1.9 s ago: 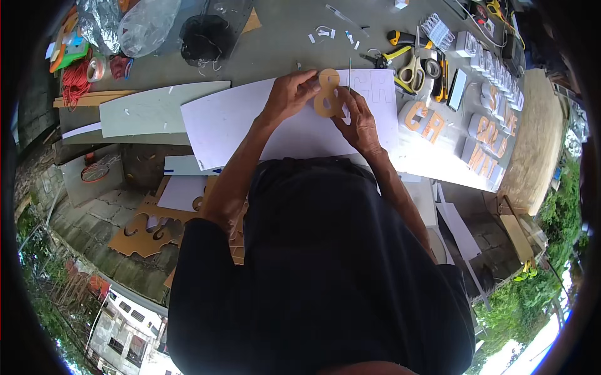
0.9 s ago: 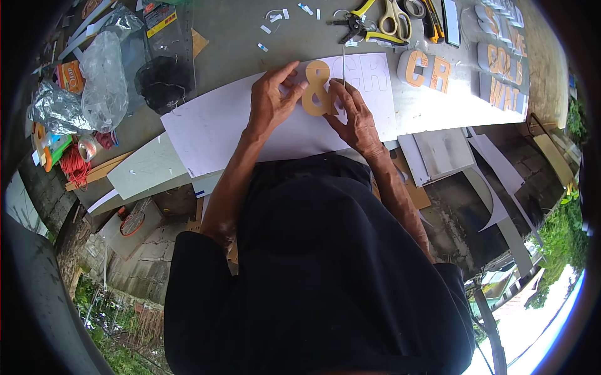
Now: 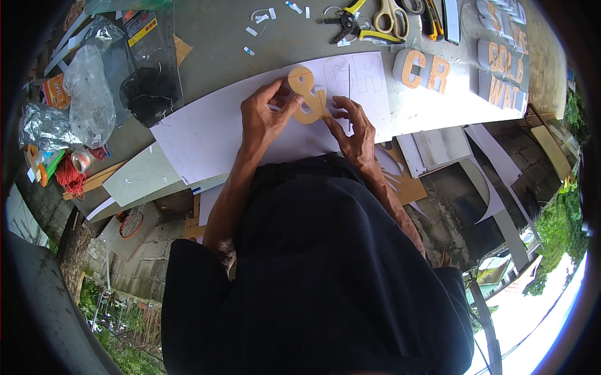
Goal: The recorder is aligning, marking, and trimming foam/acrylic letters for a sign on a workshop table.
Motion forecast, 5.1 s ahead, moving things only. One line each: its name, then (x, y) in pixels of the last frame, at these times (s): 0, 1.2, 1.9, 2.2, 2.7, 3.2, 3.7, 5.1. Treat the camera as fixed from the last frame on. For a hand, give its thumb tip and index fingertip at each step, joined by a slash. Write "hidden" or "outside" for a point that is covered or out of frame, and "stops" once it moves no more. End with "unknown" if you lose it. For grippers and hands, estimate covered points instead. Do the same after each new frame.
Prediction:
thin white pen refill: (350, 92) (349, 89) (350, 88) (351, 86) (360, 80) (360, 79) (363, 74) (385, 104)
pale grey-green rectangular board: (141, 176) (141, 176) (141, 176) (141, 176) (141, 176) (141, 177) (128, 185) (130, 177)
left hand: (302, 100)/(290, 80) (305, 98)/(297, 79) (301, 98)/(286, 73) (303, 98)/(291, 68) (192, 127)/(179, 121) (149, 181)/(156, 187) (121, 202)/(125, 202) (310, 105)/(294, 84)
right hand: (326, 123)/(337, 98) (330, 121)/(336, 100) (331, 121)/(338, 98) (331, 121)/(338, 95) (332, 115)/(345, 82) (336, 107)/(349, 75) (339, 104)/(351, 72) (373, 132)/(372, 107)

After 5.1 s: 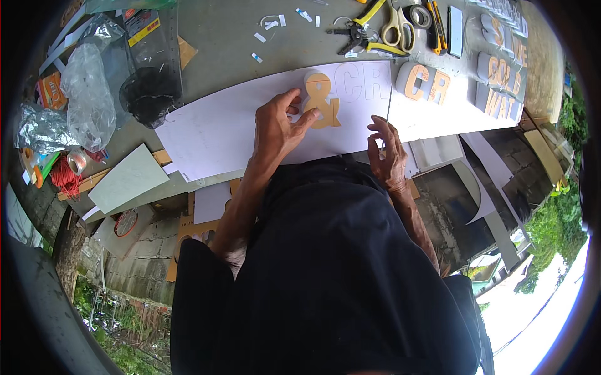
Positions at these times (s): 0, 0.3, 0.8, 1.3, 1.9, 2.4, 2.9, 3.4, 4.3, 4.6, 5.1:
thin white pen refill: (387, 114) (380, 115) (352, 103) (352, 99) (360, 93) (356, 87) (392, 98) (379, 103) (348, 90) (346, 89) (351, 90)
right hand: (374, 141)/(375, 118) (365, 140)/(368, 120) (337, 132)/(341, 109) (335, 129)/(339, 106) (342, 122)/(345, 96) (336, 114)/(341, 87) (388, 115)/(384, 100) (371, 125)/(368, 112) (334, 128)/(338, 100) (336, 127)/(337, 101) (346, 121)/(342, 97)

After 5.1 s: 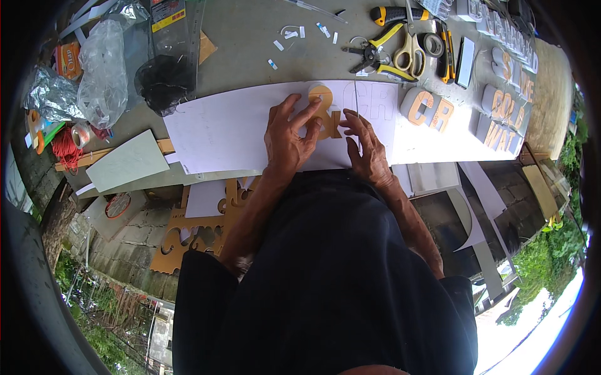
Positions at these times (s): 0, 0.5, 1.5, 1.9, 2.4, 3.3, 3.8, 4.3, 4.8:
thin white pen refill: (357, 107) (378, 106) (355, 108) (328, 106) (324, 101) (331, 84) (330, 84) (341, 112) (322, 100)
right hand: (348, 137)/(348, 112) (373, 124)/(368, 111) (352, 112)/(351, 103) (336, 116)/(331, 106) (333, 112)/(327, 101) (328, 89)/(327, 87) (326, 90)/(324, 87) (333, 111)/(329, 99) (337, 124)/(324, 109)

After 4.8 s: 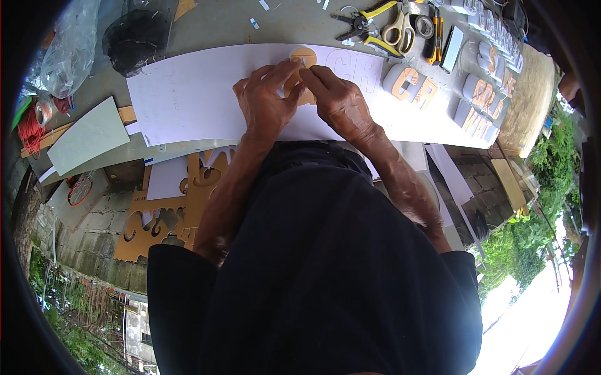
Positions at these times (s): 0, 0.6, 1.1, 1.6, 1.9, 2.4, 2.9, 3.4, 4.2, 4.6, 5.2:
thin white pen refill: (304, 65) (303, 61) (325, 39) (308, 44) (298, 54) (312, 56) (318, 56) (297, 56) (381, 60) (371, 82) (335, 62)
right hand: (317, 91)/(306, 74) (309, 89)/(305, 76) (323, 41)/(327, 41) (305, 52)/(307, 47) (307, 59)/(305, 52) (317, 67)/(313, 55) (316, 63)/(317, 55) (312, 69)/(305, 57) (375, 62)/(371, 55) (362, 82)/(358, 71) (312, 89)/(327, 66)

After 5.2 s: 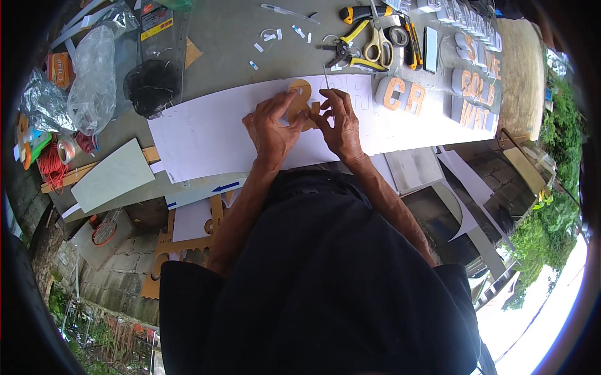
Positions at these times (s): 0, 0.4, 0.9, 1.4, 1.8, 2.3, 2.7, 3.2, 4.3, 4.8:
thin white pen refill: (328, 86) (320, 79) (322, 90) (322, 84) (335, 90) (351, 142) (307, 125) (299, 121) (300, 113) (328, 119)
left hand: (304, 112)/(296, 92) (292, 102)/(288, 88) (295, 93)/(279, 77) (295, 96)/(283, 74) (301, 99)/(293, 84) (295, 98)/(292, 81) stops
right hand: (313, 114)/(321, 90) (310, 111)/(316, 86) (313, 111)/(316, 87) (311, 107)/(315, 84) (324, 117)/(333, 85) (338, 159)/(343, 136) (310, 144)/(310, 130) (303, 142)/(300, 124) (301, 130)/(304, 124) (324, 121)/(323, 116)

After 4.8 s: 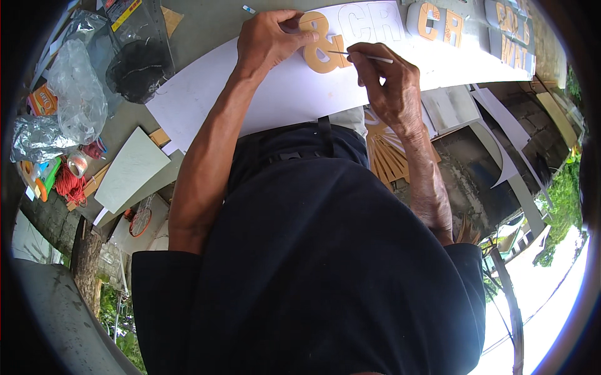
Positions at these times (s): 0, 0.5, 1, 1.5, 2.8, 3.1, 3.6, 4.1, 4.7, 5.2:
thin white pen refill: (359, 56) (325, 60) (333, 61) (337, 59) (343, 47) (331, 54) (328, 63) (328, 73) (350, 44) (367, 39)
right hand: (354, 60)/(353, 54) (330, 78)/(328, 63) (337, 65)/(334, 58) (333, 63)/(331, 55) (346, 52)/(336, 44) (345, 67)/(340, 56) (342, 91)/(332, 73) (334, 88)/(331, 75) (349, 49)/(342, 40) (345, 62)/(357, 40)

